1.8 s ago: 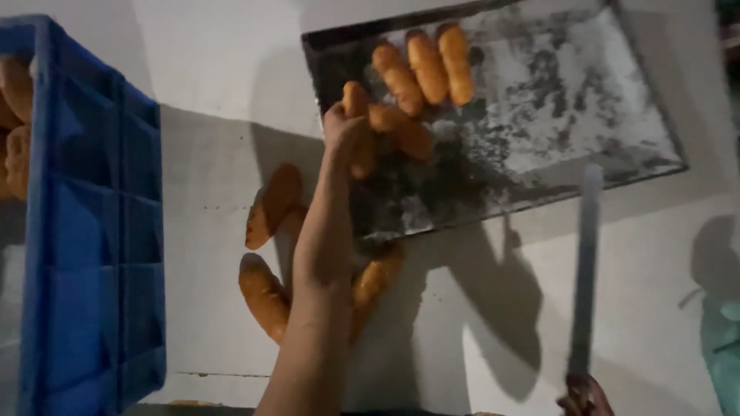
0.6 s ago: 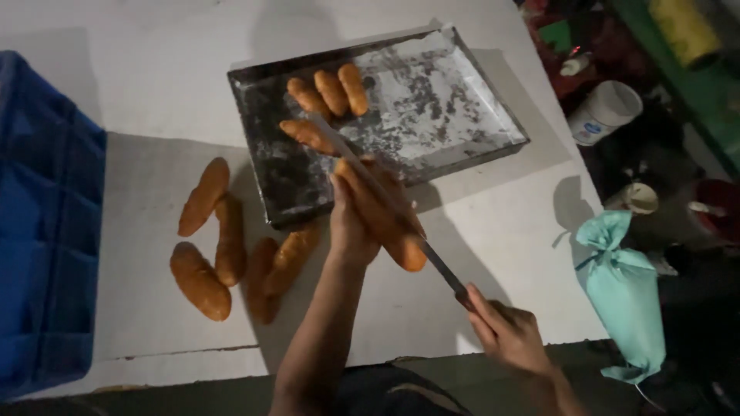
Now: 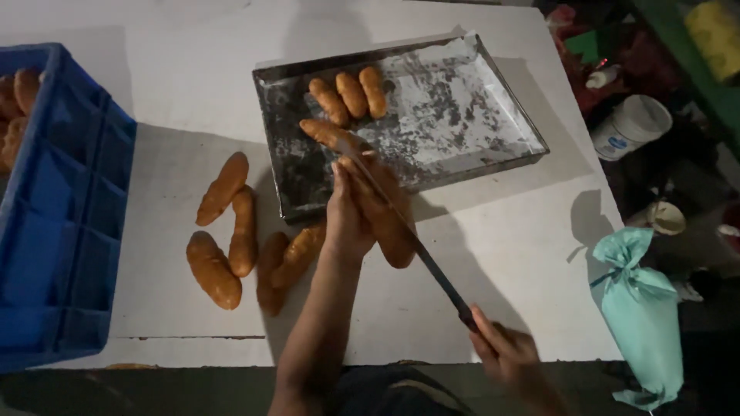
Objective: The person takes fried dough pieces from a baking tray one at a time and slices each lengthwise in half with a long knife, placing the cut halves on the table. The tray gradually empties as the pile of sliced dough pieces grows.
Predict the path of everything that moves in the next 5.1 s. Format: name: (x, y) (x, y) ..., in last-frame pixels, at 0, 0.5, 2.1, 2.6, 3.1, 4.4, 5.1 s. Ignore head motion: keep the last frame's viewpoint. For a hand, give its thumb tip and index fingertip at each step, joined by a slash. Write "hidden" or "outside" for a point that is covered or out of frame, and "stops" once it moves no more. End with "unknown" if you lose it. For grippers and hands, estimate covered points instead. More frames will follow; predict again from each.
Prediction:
long knife with brown handle: (414, 243) (376, 170) hidden hidden hidden (345, 141) (402, 245)
golden fried dough roll: (377, 211) (355, 164) (333, 207) (343, 264) stops
golden fried dough roll with pointed end: (331, 135) (331, 135) (331, 135) (331, 135) (329, 135) (362, 207) (349, 192)
left hand: (332, 165)/(372, 154) (333, 163)/(371, 142) (321, 196)/(337, 185) (351, 231)/(357, 222) (358, 161)/(360, 151) (342, 190)/(385, 173) (307, 171)/(347, 158)
right hand: (472, 333)/(475, 304) (434, 294)/(439, 250) unknown

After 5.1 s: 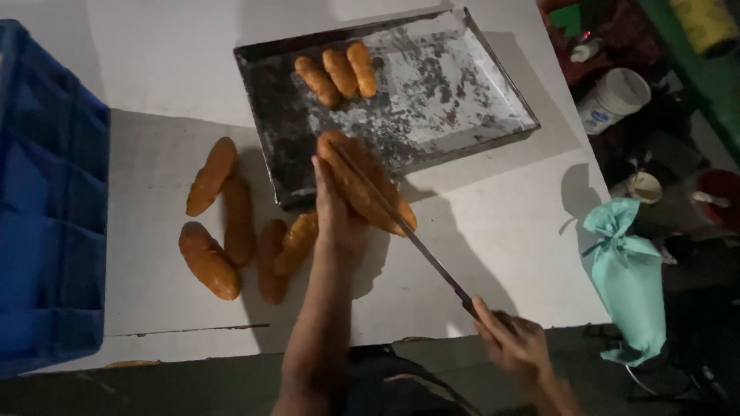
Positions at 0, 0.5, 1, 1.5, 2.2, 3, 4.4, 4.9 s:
long knife with brown handle: (409, 233) (359, 148) (366, 151) (391, 222) (356, 131) (396, 218) (487, 281) (508, 286)
golden fried dough roll with pointed end: (365, 185) (377, 201) (381, 193) (353, 181) (362, 169) (353, 168) (267, 206) (262, 198)
left hand: (309, 162)/(350, 145) (331, 163)/(374, 149) (340, 159)/(382, 148) (311, 147)/(349, 136) (328, 164)/(379, 149) (323, 170)/(373, 157) (264, 205)/(246, 198) (313, 128)/(308, 127)
right hand: (478, 321)/(476, 295) (428, 267)/(429, 230) (428, 269)/(429, 229) (447, 308)/(445, 284) (418, 258)/(421, 221) (446, 312)/(448, 285) (494, 368)/(495, 341) unknown

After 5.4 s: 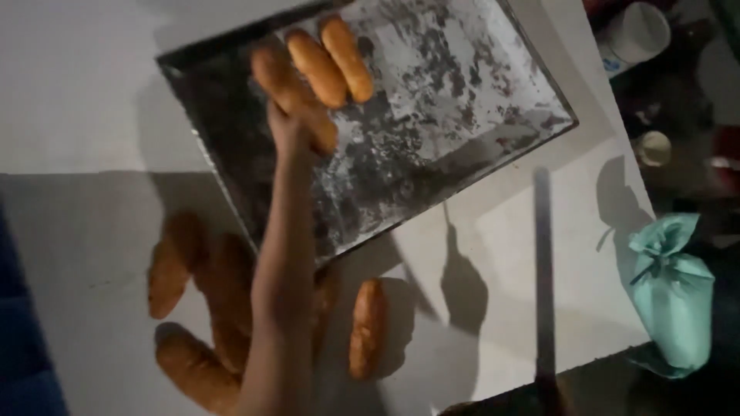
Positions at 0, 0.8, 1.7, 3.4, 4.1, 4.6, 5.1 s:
long knife with brown handle: (543, 289) (427, 185) (453, 223) (532, 271) (479, 214) (433, 163) (354, 113)
golden fried dough roll: (294, 99) outside (579, 400) (438, 268) (432, 258) stops
golden fried dough roll: (317, 68) (317, 68) (317, 68) (317, 68) (354, 28) (410, 177) outside
left hand: (305, 98)/(287, 82) (392, 242)/(443, 211) (409, 232)/(461, 195) (439, 256)/(422, 234) (352, 54)/(315, 45) (321, 136)/(348, 106) (329, 209)/(363, 177)
right hand: (538, 408)/(551, 385) (484, 355)/(509, 324) (501, 368)/(519, 333) (545, 386)/(559, 358) unknown

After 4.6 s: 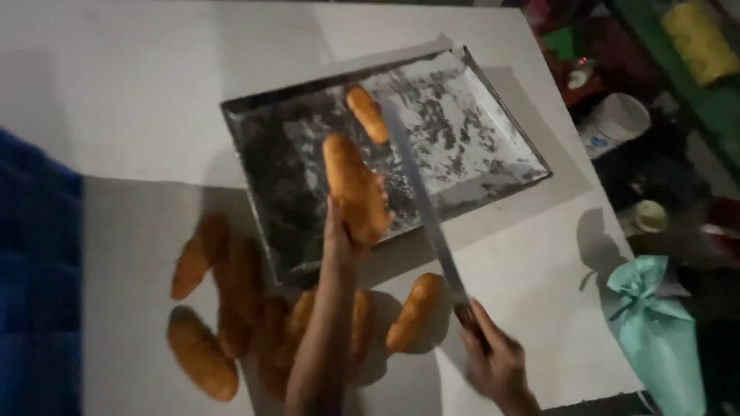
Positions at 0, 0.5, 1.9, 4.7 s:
long knife with brown handle: (431, 222) (344, 167) (355, 299) (521, 272)
golden fried dough roll: (353, 191) (361, 276) (292, 285) (449, 287)
golden fried dough roll: (368, 113) (368, 113) (368, 113) (341, 150)
left hand: (333, 192)/(358, 171) (334, 250)/(366, 228) (257, 258)/(305, 211) (348, 149)/(328, 133)
right hand: (473, 332)/(480, 299) (407, 307)/(413, 264) (426, 415)/(428, 381) (521, 372)/(527, 352)

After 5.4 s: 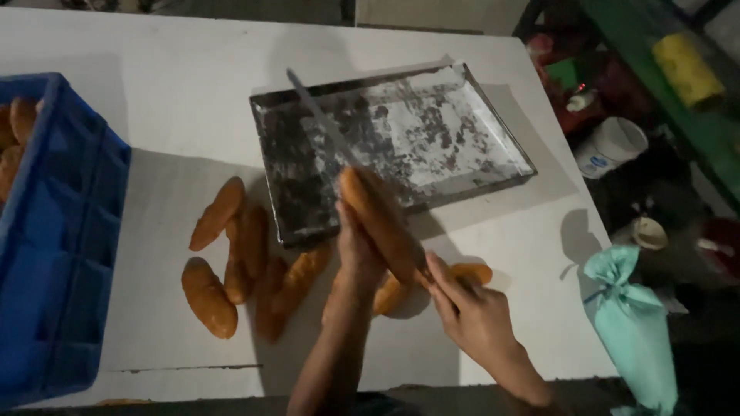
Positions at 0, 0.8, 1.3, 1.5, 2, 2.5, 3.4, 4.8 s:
long knife with brown handle: (368, 185) (347, 187) (483, 180) (489, 184) (377, 173) (366, 171) (366, 165) (395, 199)
golden fried dough roll: (379, 224) (363, 233) (360, 209) (357, 198) (380, 243) (390, 258) (395, 264) (399, 259)
left hand: (336, 207)/(373, 189) (310, 215)/(352, 183) (376, 218)/(328, 172) (383, 216)/(322, 177) (344, 223)/(381, 202) (365, 244)/(370, 205) (374, 255)/(387, 212) (380, 239)/(404, 204)
right hand: (437, 291)/(435, 251) (431, 324)/(433, 285) (483, 309)/(501, 264) (491, 312)/(508, 267) (433, 308)/(440, 259) (416, 302)/(423, 255) (424, 298)/(425, 248) (431, 329)/(442, 293)

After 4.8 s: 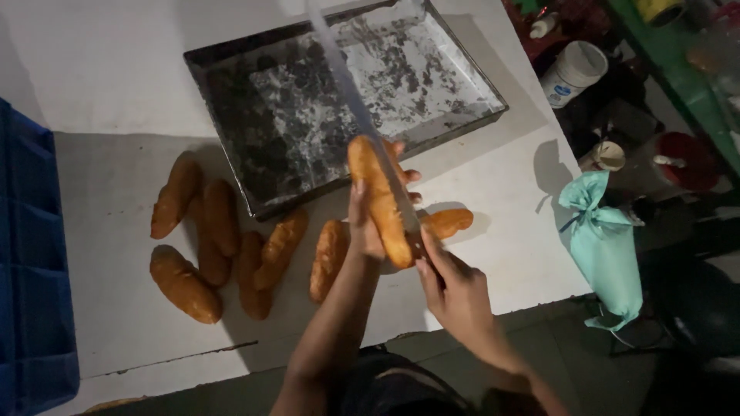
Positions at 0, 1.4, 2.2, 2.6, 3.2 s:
long knife with brown handle: (370, 139) (369, 222) (375, 234) (355, 207) (343, 167)
golden fried dough roll: (382, 201) (307, 172) (311, 175) (319, 183) (350, 194)
left hand: (360, 181)/(379, 144) (277, 162)/(303, 120) (285, 164)/(298, 123) (297, 170)/(314, 125) (332, 183)/(346, 144)
right hand: (422, 265)/(429, 227) (434, 325)/(433, 299) (450, 342)/(447, 314) (431, 323)/(428, 290) (417, 291)/(415, 252)

